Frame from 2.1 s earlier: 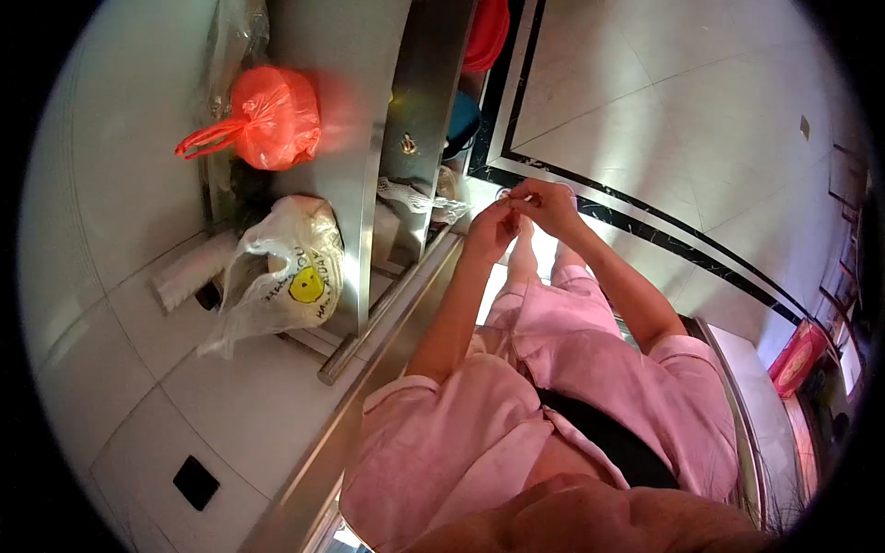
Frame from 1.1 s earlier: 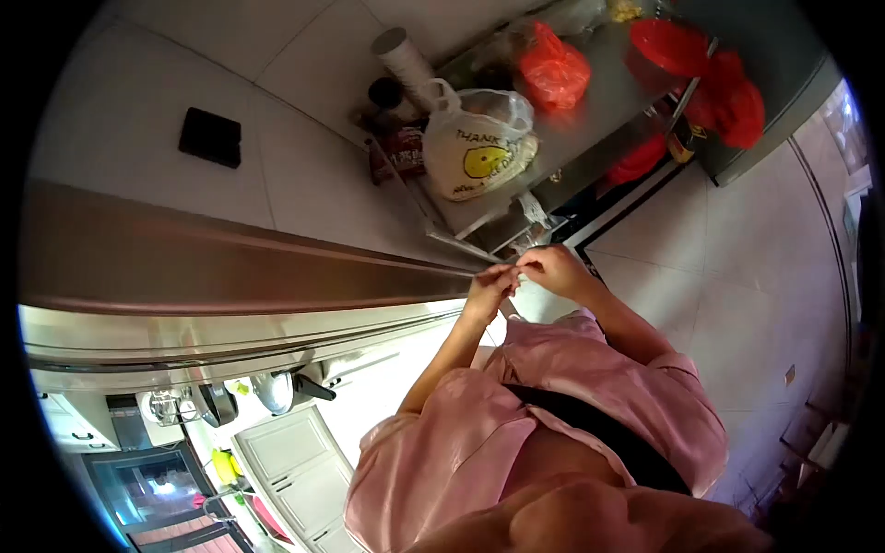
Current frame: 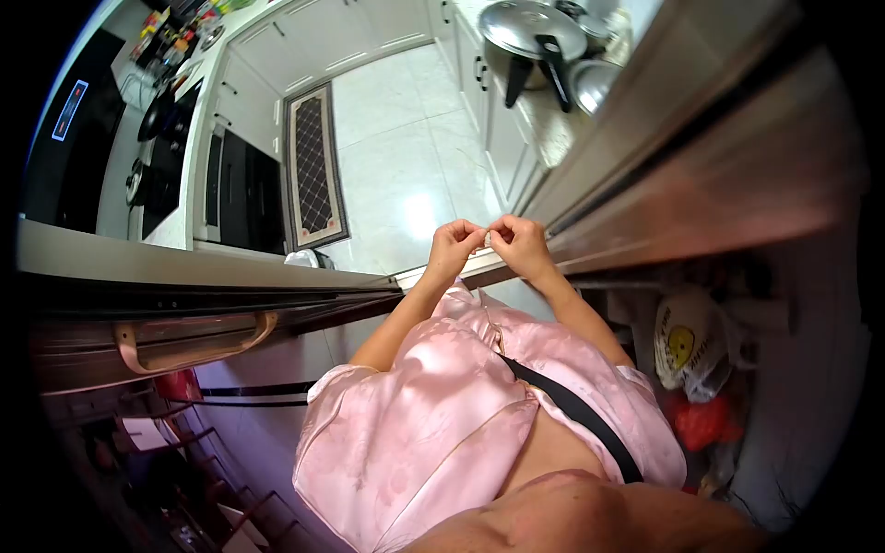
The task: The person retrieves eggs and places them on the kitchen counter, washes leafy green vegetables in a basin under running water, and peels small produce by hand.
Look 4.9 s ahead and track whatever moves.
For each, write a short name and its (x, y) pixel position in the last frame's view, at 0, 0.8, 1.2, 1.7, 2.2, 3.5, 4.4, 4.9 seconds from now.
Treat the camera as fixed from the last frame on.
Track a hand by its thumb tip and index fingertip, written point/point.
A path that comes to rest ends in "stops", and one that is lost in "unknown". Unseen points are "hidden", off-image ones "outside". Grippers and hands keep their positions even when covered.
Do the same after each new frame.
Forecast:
small garlic clove: (487, 232) (312, 125) (306, 74) (285, 52) (224, 97) (190, 196) (177, 210) (176, 205)
left hand: (485, 232)/(484, 236) (310, 127)/(312, 131) (302, 77)/(305, 79) (281, 53)/(285, 54) (224, 98)/(225, 98) (193, 197)/(195, 197) (179, 211)/(182, 209) (177, 205)/(180, 204)
right hand: (494, 234)/(494, 233) (317, 119)/(316, 119) (309, 66)/(308, 71) (294, 44)/(292, 44) (222, 92)/(224, 92) (182, 192)/(184, 193) (173, 207)/(173, 210) (173, 201)/(174, 203)

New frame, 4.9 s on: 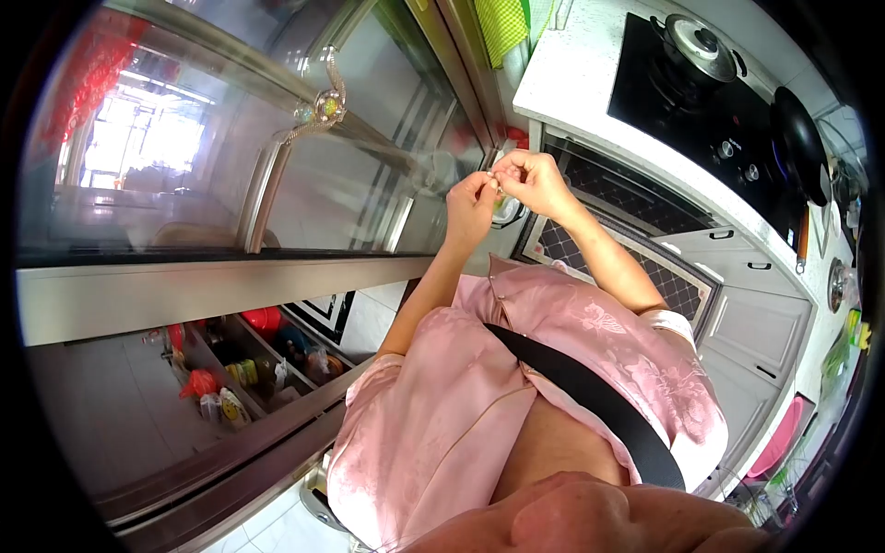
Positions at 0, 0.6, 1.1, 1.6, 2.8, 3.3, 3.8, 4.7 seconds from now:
right hand: (501, 179)/(501, 176) (496, 182)/(495, 184) (494, 184)/(495, 187) (498, 180)/(503, 180) (497, 189)/(497, 190) (496, 190)/(499, 196) (495, 192)/(499, 193) (511, 194)/(511, 195)

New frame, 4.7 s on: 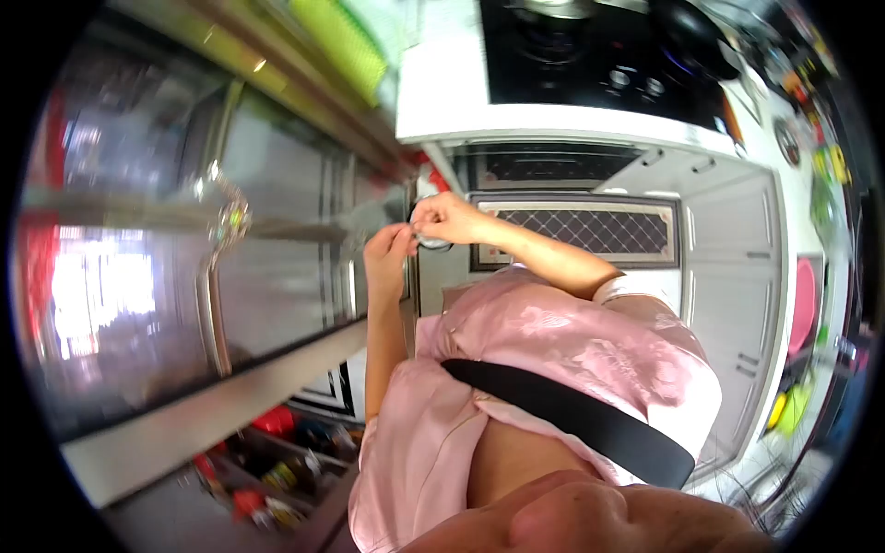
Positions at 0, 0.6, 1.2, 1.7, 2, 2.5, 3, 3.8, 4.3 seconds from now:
small garlic clove: (413, 232) (457, 210) (435, 208) (425, 200) (398, 209) (407, 211) (415, 214) (422, 227) (421, 232)
left hand: (406, 229)/(412, 229) (452, 204)/(457, 205) (430, 205)/(434, 203) (421, 202)/(425, 199) (394, 212)/(396, 208) (402, 210)/(405, 209) (412, 214)/(412, 212) (420, 229)/(420, 228) (417, 232)/(419, 230)
right hand: (420, 228)/(421, 228) (656, 95)/(650, 108) (646, 86)/(659, 90) (451, 191)/(453, 191) (401, 208)/(406, 211) (409, 210)/(411, 213) (415, 211)/(419, 211) (423, 225)/(423, 226) (422, 229)/(423, 231)

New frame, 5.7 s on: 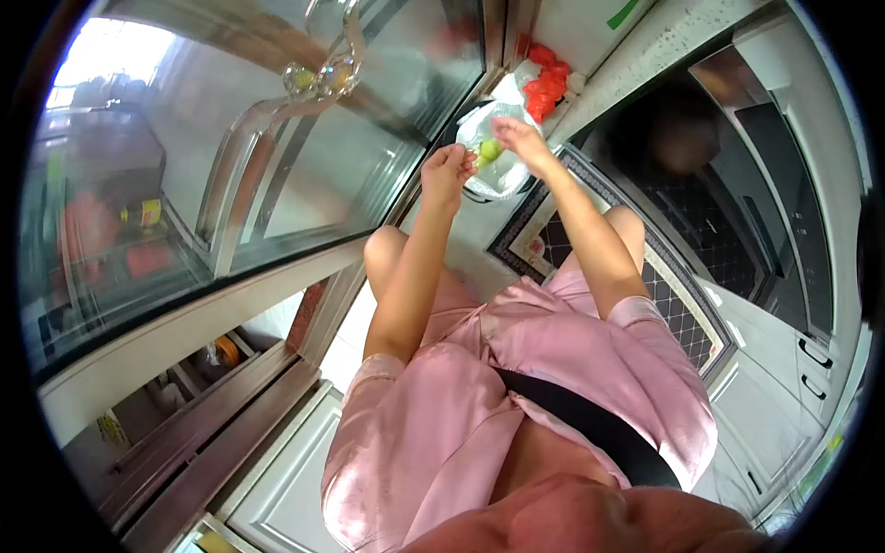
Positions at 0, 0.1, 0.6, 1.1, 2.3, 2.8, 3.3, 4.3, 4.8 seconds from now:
small garlic clove: (469, 153) (466, 158) (467, 161) (508, 142) (508, 160) (503, 166) (498, 180) (497, 170) (484, 151)
left hand: (458, 143)/(462, 144) (456, 150)/(460, 152) (456, 156)/(460, 158) (472, 148)/(475, 141) (504, 166)/(502, 160) (499, 173)/(495, 169) (497, 186)/(493, 189) (494, 176)/(488, 170) (486, 155)/(483, 156)
right hand: (499, 131)/(491, 122) (508, 134)/(492, 118) (485, 157)/(487, 153) (522, 135)/(519, 140) (517, 158)/(515, 158) (514, 165)/(512, 165) (512, 177)/(504, 177) (507, 170)/(505, 171) (502, 142)/(500, 139)

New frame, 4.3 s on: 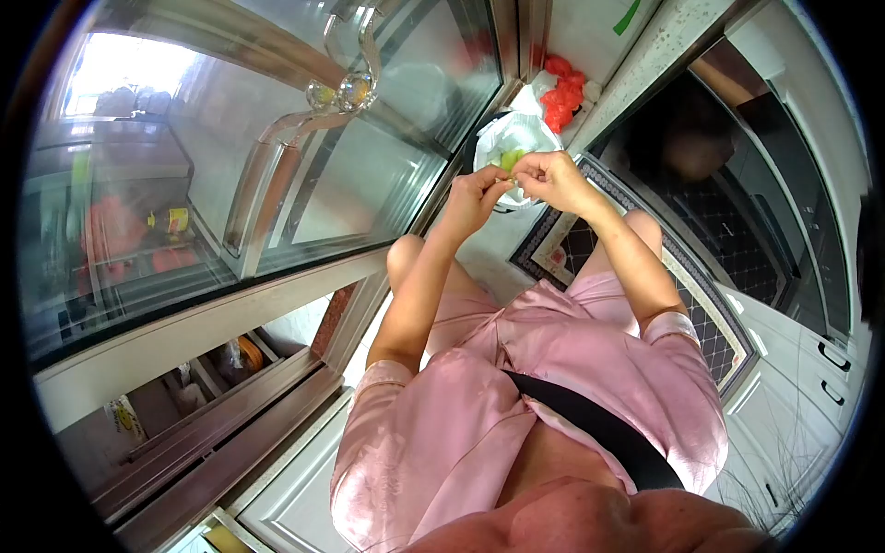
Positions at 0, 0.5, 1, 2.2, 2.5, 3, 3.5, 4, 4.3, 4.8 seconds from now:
small garlic clove: (512, 178) (500, 160) (510, 160) (517, 164) (514, 157) (511, 153) (511, 156) (513, 155) (512, 159) (509, 162)
left hand: (509, 184)/(503, 179) (502, 165)/(500, 166) (512, 168)/(506, 167) (517, 170)/(512, 164) (517, 169)/(513, 161) (508, 156)/(512, 153) (502, 153)/(511, 158) (507, 152)/(512, 167) stops
right hand: (521, 178)/(520, 179) (518, 151)/(517, 149) (519, 158)/(518, 160) (524, 164)/(522, 163) (524, 152)/(520, 152) (518, 151)/(514, 153) (516, 154)/(512, 152) (520, 160)/(518, 156) stops

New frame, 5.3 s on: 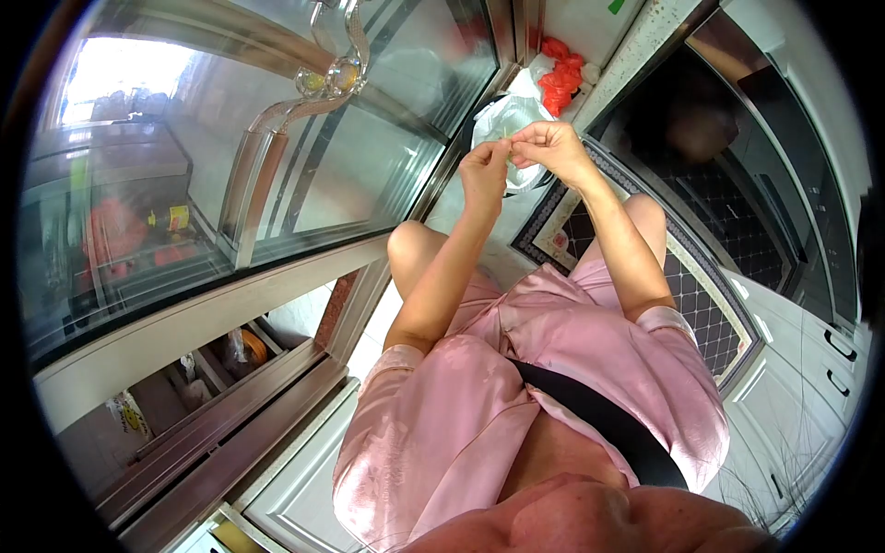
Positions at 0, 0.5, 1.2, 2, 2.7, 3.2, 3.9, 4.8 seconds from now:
small garlic clove: (510, 144) (511, 142) (507, 144) (503, 144) (501, 139) (478, 146) stops
left hand: (506, 141)/(513, 153) (516, 149)/(517, 140) (512, 151)/(522, 159) (496, 140)/(509, 151) (499, 141)/(509, 134) (470, 139)/(488, 129) (473, 141)/(486, 139) (474, 145)/(483, 144)
right hand: (518, 144)/(513, 142) (519, 138)/(515, 138) (519, 143)/(517, 141) (508, 142)/(505, 142) (505, 144)/(503, 145) (518, 131)/(517, 129) (500, 147)/(499, 143) (513, 131)/(507, 125)

